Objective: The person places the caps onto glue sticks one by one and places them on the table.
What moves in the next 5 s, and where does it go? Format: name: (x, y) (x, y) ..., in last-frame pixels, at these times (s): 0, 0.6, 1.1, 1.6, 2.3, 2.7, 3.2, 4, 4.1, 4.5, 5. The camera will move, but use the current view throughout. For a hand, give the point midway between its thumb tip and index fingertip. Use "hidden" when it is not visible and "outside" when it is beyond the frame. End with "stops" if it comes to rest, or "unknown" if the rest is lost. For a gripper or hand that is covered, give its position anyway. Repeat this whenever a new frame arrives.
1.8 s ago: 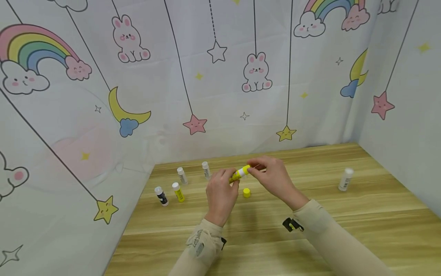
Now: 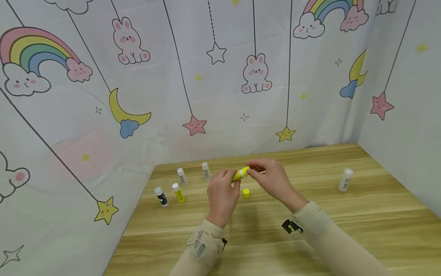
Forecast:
yellow glue stick: (238, 176) (238, 176) (239, 175) (240, 175) (240, 177) (241, 181) (251, 185) (266, 190) (268, 190) (282, 189) (292, 188)
yellow glue stick cap: (245, 170) (245, 171) (246, 170) (246, 171) (244, 173) (248, 176) (259, 178) (273, 182) (276, 182) (289, 181) (299, 180)
left hand: (235, 175) (235, 176) (236, 176) (237, 177) (235, 180) (238, 181) (216, 175) (192, 173) (189, 173) (181, 175) (180, 177)
right hand: (242, 168) (242, 168) (243, 168) (242, 169) (239, 171) (240, 173) (250, 176) (265, 181) (268, 181) (280, 179) (290, 178)

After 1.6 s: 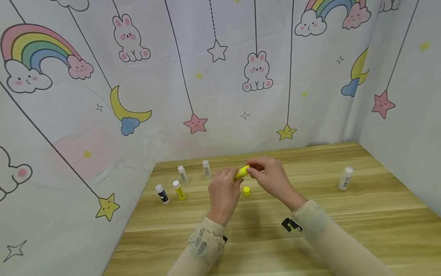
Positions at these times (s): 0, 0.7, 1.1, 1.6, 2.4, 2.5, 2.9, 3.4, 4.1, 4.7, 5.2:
yellow glue stick: (240, 173) (240, 175) (241, 179) (252, 183) (266, 188) (268, 188) (282, 187) (292, 187) (302, 187) (309, 188) (319, 185)
yellow glue stick cap: (246, 169) (244, 171) (248, 174) (259, 176) (273, 180) (276, 180) (289, 179) (299, 178) (309, 179) (316, 179) (325, 176)
left hand: (237, 175) (235, 178) (238, 179) (216, 173) (192, 170) (189, 170) (182, 173) (181, 174) (178, 175) (176, 177) (176, 180)
right hand: (242, 167) (240, 169) (241, 171) (251, 175) (265, 179) (268, 179) (280, 177) (290, 176) (299, 177) (306, 178) (314, 175)

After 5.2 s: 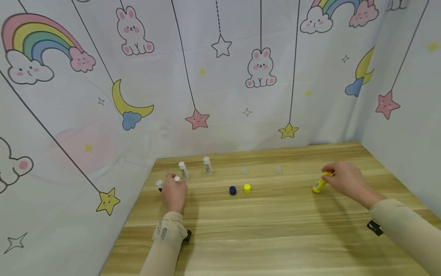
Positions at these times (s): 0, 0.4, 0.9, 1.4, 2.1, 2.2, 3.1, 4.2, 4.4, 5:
yellow glue stick: (320, 185) (327, 185) (333, 184) (332, 183) (332, 183) (332, 183) hidden (332, 182) stops
yellow glue stick cap: (327, 176) (333, 175) (337, 174) (337, 172) (337, 170) (337, 170) hidden (336, 172) stops
yellow glue stick: (178, 185) (178, 184) (178, 184) (178, 183) (180, 182) (181, 181) (184, 180) (185, 177) (186, 176) (189, 175)
left hand: (177, 176) (177, 180) (177, 181) (177, 182) (180, 179) (180, 179) (183, 177) (185, 173) (186, 174) (190, 172)
right hand: (316, 174) (322, 174) (328, 173) (327, 172) (326, 169) (326, 168) (306, 168) (276, 175) (272, 176) (262, 177)

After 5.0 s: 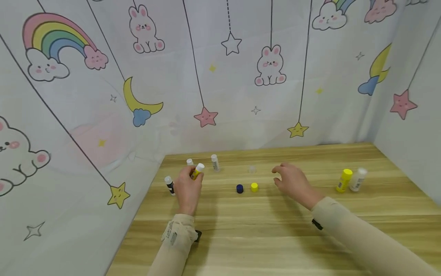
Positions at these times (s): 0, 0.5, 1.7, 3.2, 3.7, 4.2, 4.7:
yellow glue stick: (197, 172) (200, 170) (205, 170) (207, 170) (208, 169) stops
left hand: (197, 169) (201, 168) (205, 167) (207, 167) (208, 167) stops
right hand: (270, 176) (259, 177) (251, 183) stops

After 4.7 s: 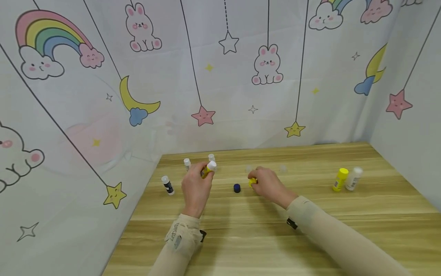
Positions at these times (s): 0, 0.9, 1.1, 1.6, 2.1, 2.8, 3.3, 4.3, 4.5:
yellow glue stick: (208, 169) (210, 171) (210, 171) (213, 172) (215, 172) (218, 173) (219, 175) (223, 175) (223, 175)
left hand: (208, 166) (210, 168) (211, 168) (213, 169) (215, 171) (218, 171) (219, 172) (222, 173) (223, 173)
right hand: (246, 181) (244, 179) (244, 179) (244, 178) (245, 177) (245, 176) (243, 175) (244, 172) (244, 171)

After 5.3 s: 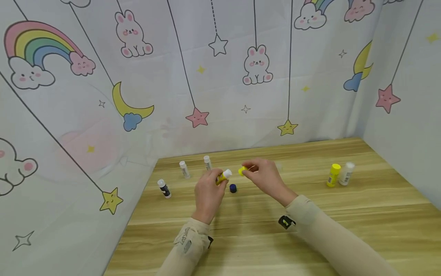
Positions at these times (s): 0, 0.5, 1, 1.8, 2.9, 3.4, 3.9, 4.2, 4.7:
left hand: (222, 176) (224, 176) (226, 177) (229, 178) stops

